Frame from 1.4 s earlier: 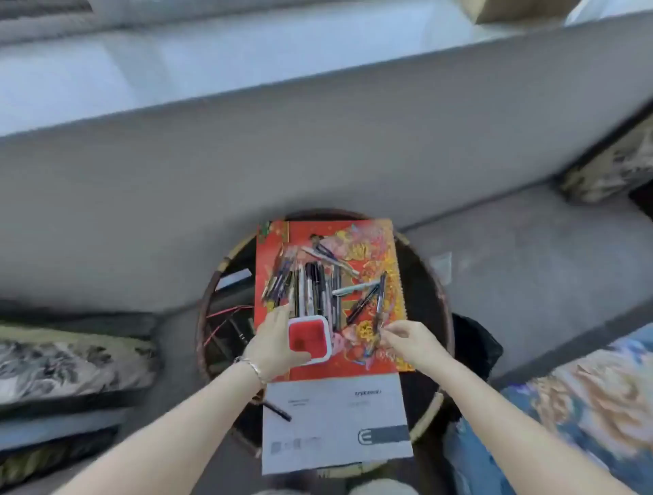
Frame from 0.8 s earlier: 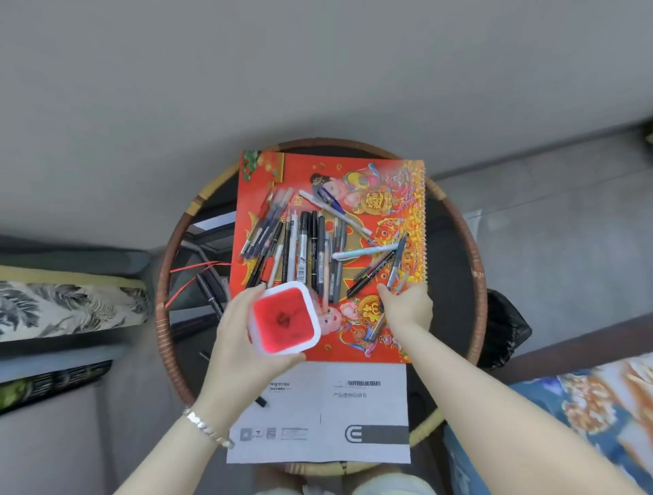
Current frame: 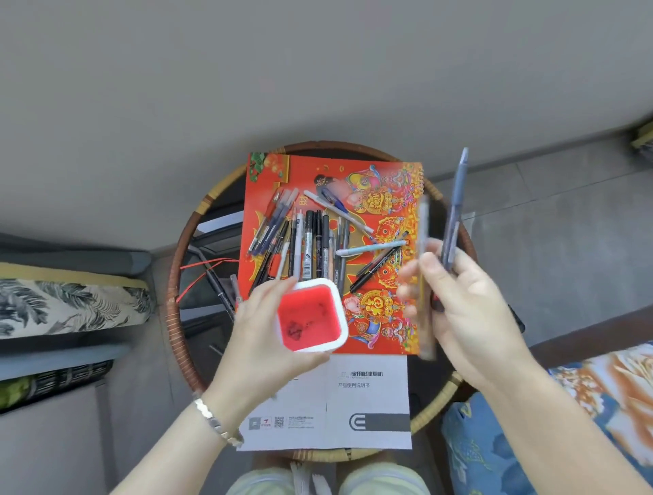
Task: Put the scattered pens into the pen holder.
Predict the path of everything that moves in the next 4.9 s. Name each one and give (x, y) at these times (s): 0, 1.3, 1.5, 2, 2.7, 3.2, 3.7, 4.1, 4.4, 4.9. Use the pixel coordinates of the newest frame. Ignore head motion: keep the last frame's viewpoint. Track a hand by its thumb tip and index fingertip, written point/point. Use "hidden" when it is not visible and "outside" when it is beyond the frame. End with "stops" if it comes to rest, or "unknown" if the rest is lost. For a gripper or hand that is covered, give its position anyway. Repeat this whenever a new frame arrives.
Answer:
white square pen holder with red interior: (309, 317) (299, 296) (290, 290) (287, 306) (333, 313) (294, 296) (280, 304) (272, 302) (289, 304) (321, 294)
pair of dark and clear gel pens: (439, 250) (313, 300) (304, 291) (298, 309) (337, 315) (303, 299) (288, 306) (281, 304) (298, 306) (327, 300)
pair of light blue and black pens: (372, 258) (372, 258) (362, 263) (367, 276) (341, 295) (295, 283) (280, 291) (273, 288) (289, 292) hidden
pair of gray and translucent pens: (343, 257) (343, 257) (343, 257) (343, 257) (343, 257) (343, 257) (343, 257) (337, 265) (379, 230) (351, 261)
left hand: (332, 353)/(301, 271) (326, 329)/(290, 254) (314, 322)/(279, 249) (315, 337)/(277, 269) (357, 349)/(328, 266) (318, 328)/(285, 264) (304, 337)/(274, 274) (297, 335)/(266, 272) (317, 335)/(285, 275) (347, 323)/(312, 257)
right hand: (417, 254)/(411, 247) (371, 267)/(365, 244) (378, 270)/(361, 237) (369, 281)/(371, 276) (355, 284)/(344, 267) (380, 249)/(378, 246) (353, 253)/(361, 245) (336, 266)/(341, 275) (376, 222)/(370, 209) (343, 266)/(371, 208)

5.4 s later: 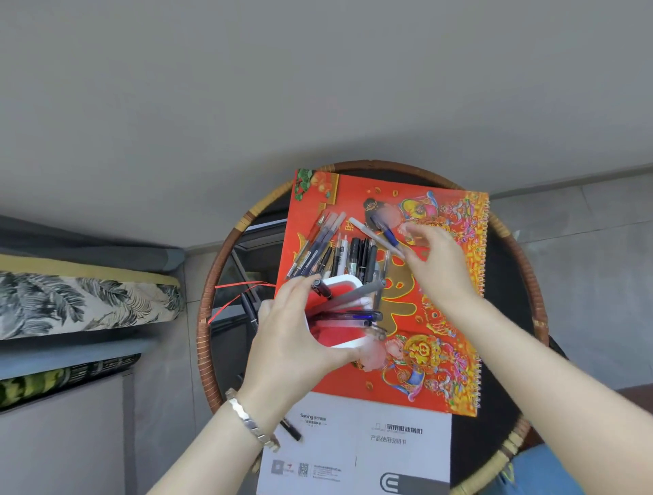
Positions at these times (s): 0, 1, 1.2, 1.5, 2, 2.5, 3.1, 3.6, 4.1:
white square pen holder with red interior: (338, 314) (365, 363) (370, 375) (356, 384) (306, 372) (308, 368) (368, 371) (385, 380) (369, 393)
pair of gray and translucent pens: (348, 297) (373, 358) (379, 373) (376, 376) (310, 365) (306, 360) (384, 361) (386, 375) (389, 390)
pair of blue and white pens: (383, 234) (447, 373) (385, 397) (360, 404) (318, 375) (319, 371) (370, 380) (396, 381) (376, 406)
pair of black-capped and clear pens: (381, 281) (381, 281) (381, 281) (381, 281) (378, 284) (402, 296) (461, 386) (447, 394) (395, 396)
left hand: (369, 347)/(334, 282) (397, 416)/(364, 329) (396, 425)/(363, 329) (392, 437)/(354, 350) (337, 414)/(306, 339) (340, 407)/(304, 334) (395, 416)/(361, 325) (413, 427)/(376, 329) (398, 438)/(365, 335)
right hand: (403, 246)/(402, 225) (389, 376)/(396, 384) (403, 368)/(412, 372) (383, 397)/(369, 369) (359, 299)/(382, 297) (387, 309)/(389, 318) (397, 376)/(399, 389) (407, 380)/(482, 330) (400, 435)/(414, 331)

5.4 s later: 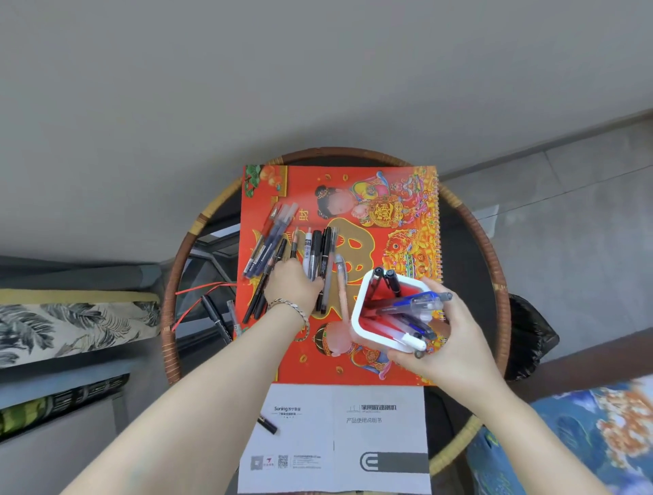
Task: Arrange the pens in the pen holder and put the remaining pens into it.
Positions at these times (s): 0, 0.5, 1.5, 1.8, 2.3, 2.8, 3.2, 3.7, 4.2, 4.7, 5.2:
white square pen holder with red interior: (393, 311) (385, 329) (379, 342) (373, 342) (385, 325) (422, 310) (410, 311) (367, 337) (361, 352) (367, 350) (416, 331)
pair of blue and white pens: (408, 317) (399, 338) (390, 347) (388, 350) (413, 321) (457, 304) (446, 304) (402, 325) (395, 339) (394, 335) (449, 315)
bunch of black marker and white pens: (313, 255) (296, 281) (288, 306) (315, 345) (364, 323) (404, 302) (391, 305) (348, 335) (344, 351) (345, 361) (403, 318)
pair of black and clear pens: (326, 267) (326, 267) (326, 267) (326, 267) (326, 267) (341, 259) (296, 244) (294, 285) (292, 325) (335, 333) (391, 309)
left hand: (319, 275)/(305, 285) (293, 300)/(288, 310) (327, 305)/(321, 279) (341, 329)/(293, 272) (345, 286)/(355, 252) (339, 273)/(329, 269) (309, 252)/(314, 253) (329, 283)/(318, 280) (328, 317)/(272, 256) (325, 340)/(335, 288) (352, 300)/(339, 288)
right hand: (382, 359)/(407, 281) (370, 378)/(399, 301) (361, 388)/(388, 307) (355, 393)/(388, 302) (365, 371)/(401, 294) (404, 351)/(431, 295) (393, 355)/(423, 297) (354, 380)/(379, 318) (346, 401)/(374, 335) (341, 399)/(368, 321) (395, 371)/(423, 312)

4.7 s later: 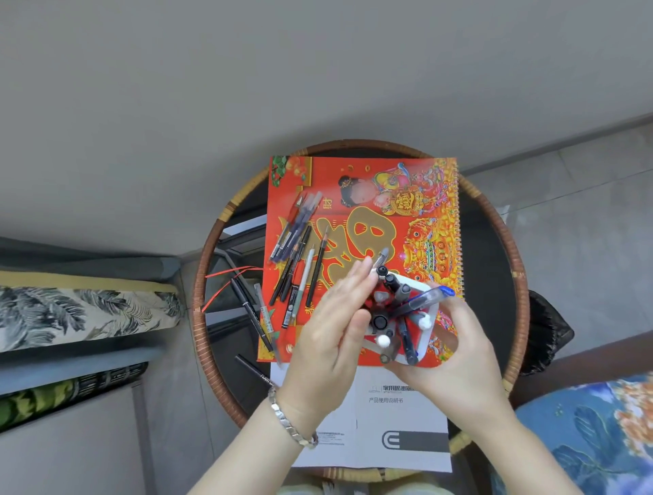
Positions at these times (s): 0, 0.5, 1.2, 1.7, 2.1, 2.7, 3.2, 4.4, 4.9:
white square pen holder with red interior: (400, 319) (443, 308) (415, 298) (410, 315) (391, 319) (387, 333) (380, 327) (381, 337) (394, 340)
pair of blue and white pens: (426, 305) (475, 293) (442, 282) (439, 297) (421, 302) (416, 316) (410, 310) (410, 320) (419, 321)
bunch of black marker and white pens: (381, 328) (430, 296) (399, 289) (396, 305) (377, 311) hidden hidden hidden hidden
pair of black and clear pens: (368, 305) (418, 288) (388, 283) (383, 298) (363, 304) hidden hidden hidden hidden
peach pen and black pencil bunch: (379, 260) (369, 274) (325, 258) (316, 239) (316, 276) (368, 333) (367, 317) hidden hidden
pair of black and gray pens: (259, 317) (259, 317) (259, 317) (259, 317) (259, 317) (259, 317) (253, 308) (302, 293) (353, 317)
left hand: (367, 303)/(373, 259) (376, 284)/(362, 272) (321, 271)/(314, 264) (327, 252)/(328, 255) (341, 283)/(333, 266) (360, 313)/(358, 273) (279, 300)/(246, 281) (316, 277)/(314, 269) (380, 326)/(358, 285)
right hand: (377, 363)/(400, 293) (423, 345)/(449, 291) (399, 337)/(426, 288) (396, 351)/(416, 298) (379, 359)/(397, 306) (374, 375)/(393, 319) (369, 366)/(390, 317) (369, 378)/(389, 322) (377, 380)/(398, 325)

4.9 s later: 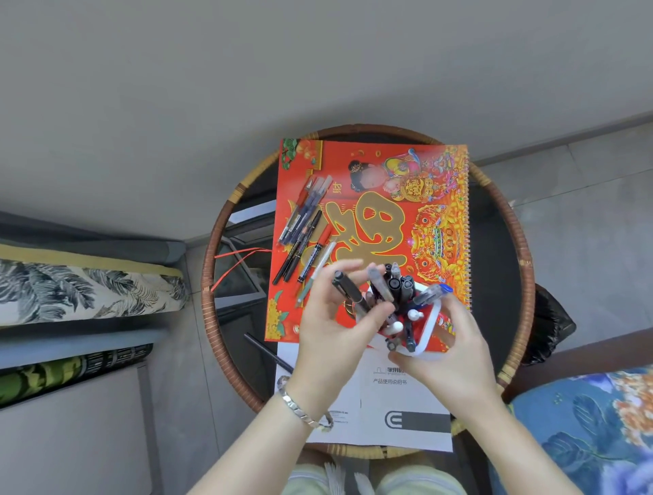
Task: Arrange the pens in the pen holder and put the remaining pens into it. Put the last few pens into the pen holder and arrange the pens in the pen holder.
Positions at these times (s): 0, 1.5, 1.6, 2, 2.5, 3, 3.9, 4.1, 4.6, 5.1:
white square pen holder with red interior: (403, 317) (398, 304) (394, 304) (373, 315) (387, 307) (417, 304) (420, 308) (419, 311) (404, 307) (401, 312)
pair of blue and white pens: (428, 300) (430, 289) (426, 288) (399, 301) (421, 293) (446, 296) (454, 298) (453, 299) (435, 298) (435, 302)
pair of black and gray pens: (365, 292) (372, 297) (367, 297) (344, 310) hidden hidden hidden hidden hidden hidden
slim black pen: (272, 356) (272, 356) (272, 356) (270, 360) (273, 250) hidden hidden hidden hidden hidden
red marker and white pen pair: (315, 263) (315, 263) (315, 263) (315, 263) (315, 263) (315, 263) (312, 246) (312, 225) (349, 271) (351, 285)
left hand: (392, 301)/(372, 260) (312, 284)/(324, 257) (283, 299)/(286, 281) (267, 338)/(269, 354) (329, 279)/(308, 229) (393, 322)/(400, 289) (324, 263)/(325, 255) (331, 246)/(336, 221) (385, 288)/(379, 281) (359, 285)/(335, 225)
right hand: (385, 356)/(408, 303) (385, 339)/(412, 301) (382, 338)/(408, 301) (366, 353)/(380, 312) (379, 346)/(399, 304) (387, 342)/(423, 298) (404, 344)/(431, 307) (394, 346)/(428, 307) (382, 348)/(410, 299) (389, 356)/(413, 299)

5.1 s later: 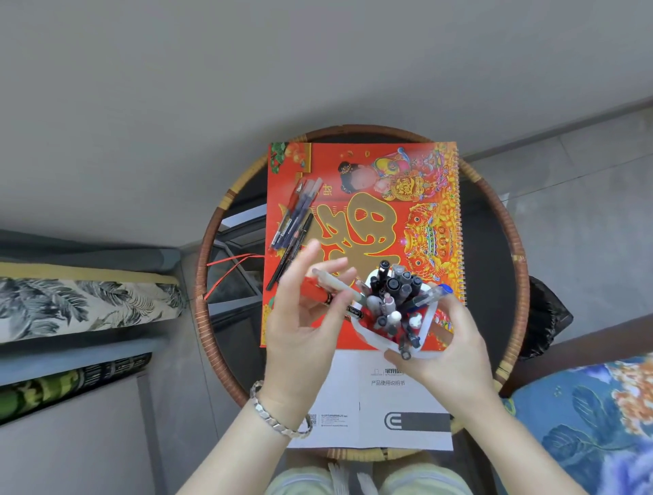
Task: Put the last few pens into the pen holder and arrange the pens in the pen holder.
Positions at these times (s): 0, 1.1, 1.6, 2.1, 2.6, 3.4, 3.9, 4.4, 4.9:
white square pen holder with red interior: (394, 314) (391, 282) (390, 292) (412, 309) (406, 315) (402, 310) (398, 318) (391, 308) (392, 302)
pair of blue and white pens: (428, 303) (422, 265) (422, 276) (447, 293) (443, 298) (432, 291) (437, 303) (428, 293) (424, 286)
red marker and white pen pair: (337, 294) (365, 273) (365, 283) (385, 301) (380, 308) (375, 311) (373, 313) (365, 301) hidden
black pencil and black pen pair: (291, 252) (295, 243) (305, 256) (311, 278) (352, 299) (391, 294) (261, 261) (351, 307) hidden
left hand: (349, 291)/(320, 233) (298, 248)/(285, 233) (301, 275)/(298, 278) (300, 282)/(301, 301) (351, 295)/(341, 315) (391, 321)/(391, 273) (258, 265)/(292, 263) (356, 312)/(358, 305) (352, 305)/(364, 257)
right hand: (383, 360)/(405, 302) (380, 316)/(400, 277) (382, 328)/(401, 287) (393, 349)/(421, 302) (386, 353)/(416, 293) (374, 348)/(403, 299) (385, 356)/(413, 315) (378, 349)/(402, 303) (372, 338)/(397, 294)

